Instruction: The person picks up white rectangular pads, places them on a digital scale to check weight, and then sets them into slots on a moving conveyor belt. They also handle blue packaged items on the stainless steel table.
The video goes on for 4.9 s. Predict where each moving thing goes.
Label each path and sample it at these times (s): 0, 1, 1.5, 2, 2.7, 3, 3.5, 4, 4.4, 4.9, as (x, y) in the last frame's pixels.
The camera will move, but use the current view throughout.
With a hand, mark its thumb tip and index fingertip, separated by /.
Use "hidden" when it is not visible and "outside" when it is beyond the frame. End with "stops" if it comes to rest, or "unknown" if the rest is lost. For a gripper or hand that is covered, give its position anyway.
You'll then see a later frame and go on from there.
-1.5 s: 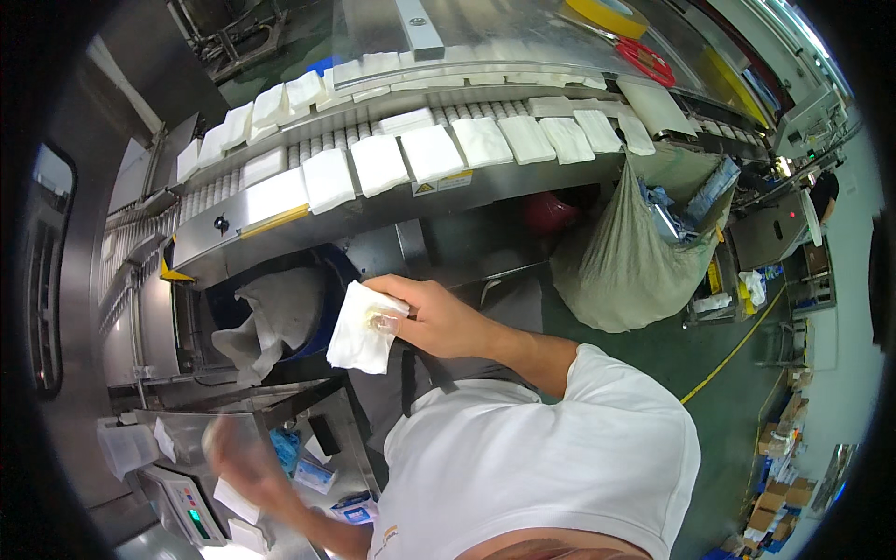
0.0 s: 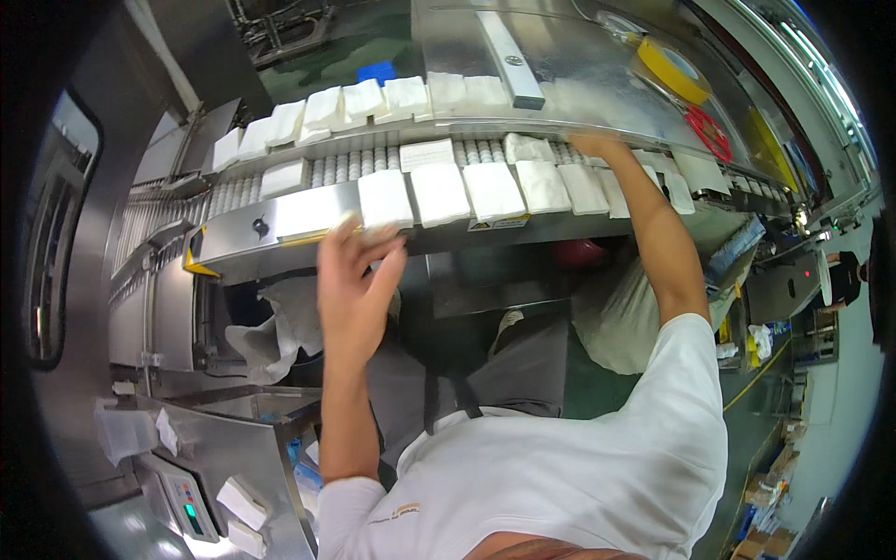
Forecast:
white folded pad: (284, 178) (406, 143) (342, 266) (330, 302) (407, 209) (495, 143) (501, 148) hidden hidden hidden
white folded pad: hidden hidden (355, 165) (434, 143) (549, 148) hidden hidden hidden hidden hidden
white folded pad: (242, 501) (242, 501) (242, 501) (242, 501) (242, 501) (242, 501) (242, 501) (242, 501) (242, 501) (268, 422)
left hand: (394, 256)/(361, 217) (377, 280)/(349, 248) (329, 274)/(314, 256) (316, 315)/(299, 296) (396, 204)/(379, 184) (391, 209)/(363, 185) (367, 362)/(340, 330) (335, 462)/(308, 441) (258, 520)/(243, 530) (296, 430)/(246, 426)
right hand: (562, 135)/(571, 145) (442, 117)/(442, 120) (402, 147)/(427, 151) (440, 128)/(444, 133) (440, 198)/(428, 197) (514, 130)/(510, 127) (516, 185)/(517, 173) (359, 343)/(346, 343) (270, 377)/(270, 377) (268, 407)/(266, 403)

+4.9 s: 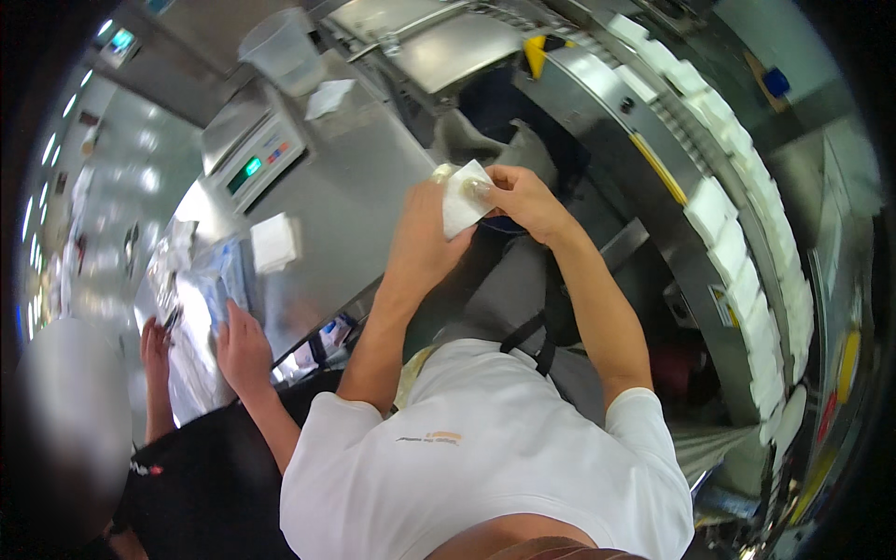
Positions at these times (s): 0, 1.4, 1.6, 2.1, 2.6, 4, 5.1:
white folded pad: (465, 199) (694, 376) (674, 381) (684, 374) (687, 362) hidden hidden
left hand: (477, 233)/(452, 177) (670, 307)/(675, 306) (672, 297)/(682, 345) (673, 352)/(677, 342) (690, 347)/(689, 339) (622, 265)/(629, 238) (684, 155)/(679, 148)
right hand: (477, 191)/(470, 185) (673, 391)/(689, 383) (671, 393)/(686, 380) (682, 405)/(693, 381) (685, 366)/(683, 361) (727, 184)/(721, 196) (721, 162)/(712, 170)

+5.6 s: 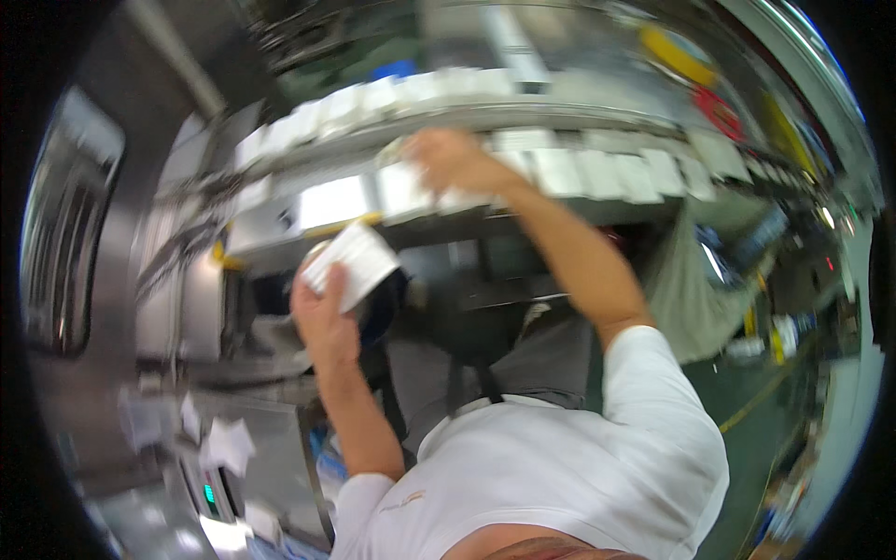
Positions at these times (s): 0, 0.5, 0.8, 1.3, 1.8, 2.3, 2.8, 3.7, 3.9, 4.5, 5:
white folded pad: (350, 265) (381, 335) (376, 339) (408, 323) (454, 265) (486, 200) (442, 143) hidden hidden hidden hidden
white folded pad: (252, 193) (252, 193) (413, 151) hidden hidden hidden hidden hidden hidden hidden hidden
white folded pad: (262, 521) (262, 521) (262, 521) (262, 521) (262, 521) (262, 521) (262, 521) (262, 521) (262, 521) (261, 499) (264, 487)
left hand: (337, 265)/(328, 249) (370, 335)/(360, 313) (366, 342)/(356, 322) (402, 323)/(386, 300) (451, 264)/(428, 233) (467, 223)/(415, 190) (401, 347)/(358, 317) (307, 529)/(286, 546) (305, 543)/(288, 551) (311, 540)/(286, 540) (287, 521)/(260, 530)
right hand: (413, 169)/(401, 161) (386, 152)/(405, 142) (402, 140)/(412, 146) (499, 133)/(506, 137) (481, 266)/(470, 237) (509, 192)/(500, 186) (468, 120)/(482, 123) (361, 371)/(353, 367) (323, 422)/(313, 416) (279, 507)/(262, 507) (286, 505)/(264, 494)

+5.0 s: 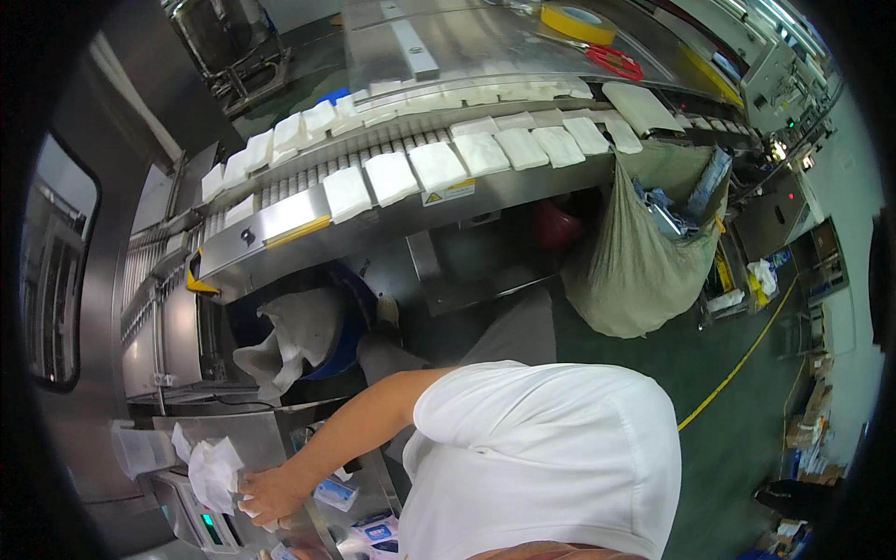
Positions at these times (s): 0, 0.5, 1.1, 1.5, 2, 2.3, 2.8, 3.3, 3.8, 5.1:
white folded pad: (557, 146) (557, 146) (557, 146) (557, 146) (551, 145) (580, 188) (552, 267) (525, 284) (524, 289) (501, 294)
left hand: (288, 543)/(264, 555) (267, 462)/(240, 449) (349, 392)/(329, 373) (369, 377)/(351, 351) (431, 335)/(423, 302) (533, 262)/(512, 225) (541, 256)/(535, 251) (520, 285)/(505, 277) (517, 296)/(499, 281) (493, 300)/(475, 283)
right hand: (286, 527)/(262, 519) (395, 286)/(369, 267) (516, 97)/(506, 64) (535, 113)/(514, 68) (567, 173)/(554, 141) (596, 182)/(581, 168) (564, 265)/(552, 249) (544, 286)/(538, 262) (543, 288)/(534, 267) (517, 296)/(507, 280)

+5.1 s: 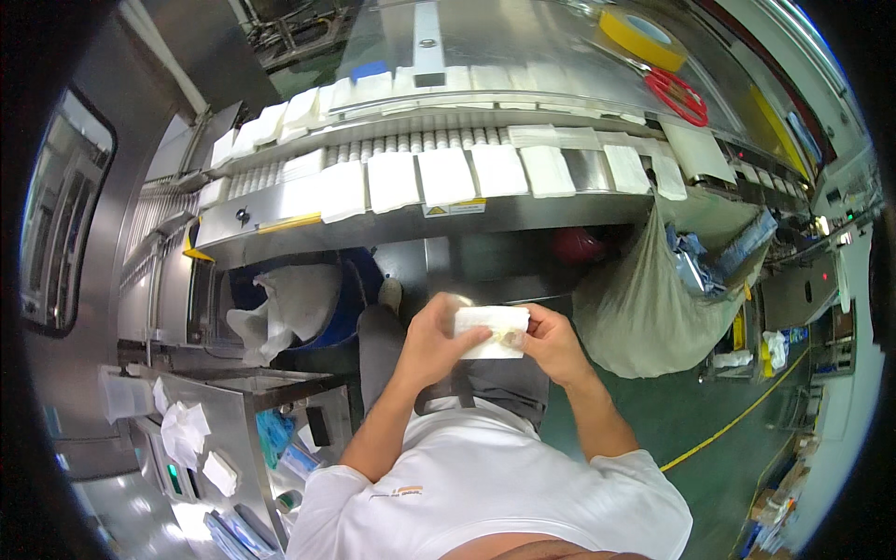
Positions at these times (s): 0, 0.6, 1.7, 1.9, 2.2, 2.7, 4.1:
white folded pad: (491, 332) (423, 128) hidden hidden hidden hidden hidden
white folded pad: hidden hidden (328, 161) (319, 145) (312, 209) (356, 281) (307, 291)
left hand: (483, 334)/(469, 311) (404, 328)/(398, 311) (372, 354)/(364, 344) (361, 349)/(352, 333) (317, 288)/(280, 248) (340, 284)/(331, 264) (293, 304)/(289, 285)
right hand: (509, 336)/(504, 315) (446, 111)/(443, 122) (342, 149)/(364, 146) (312, 137)/(332, 129) (335, 202)/(333, 171) (382, 288)/(370, 264) (391, 136)/(408, 146)

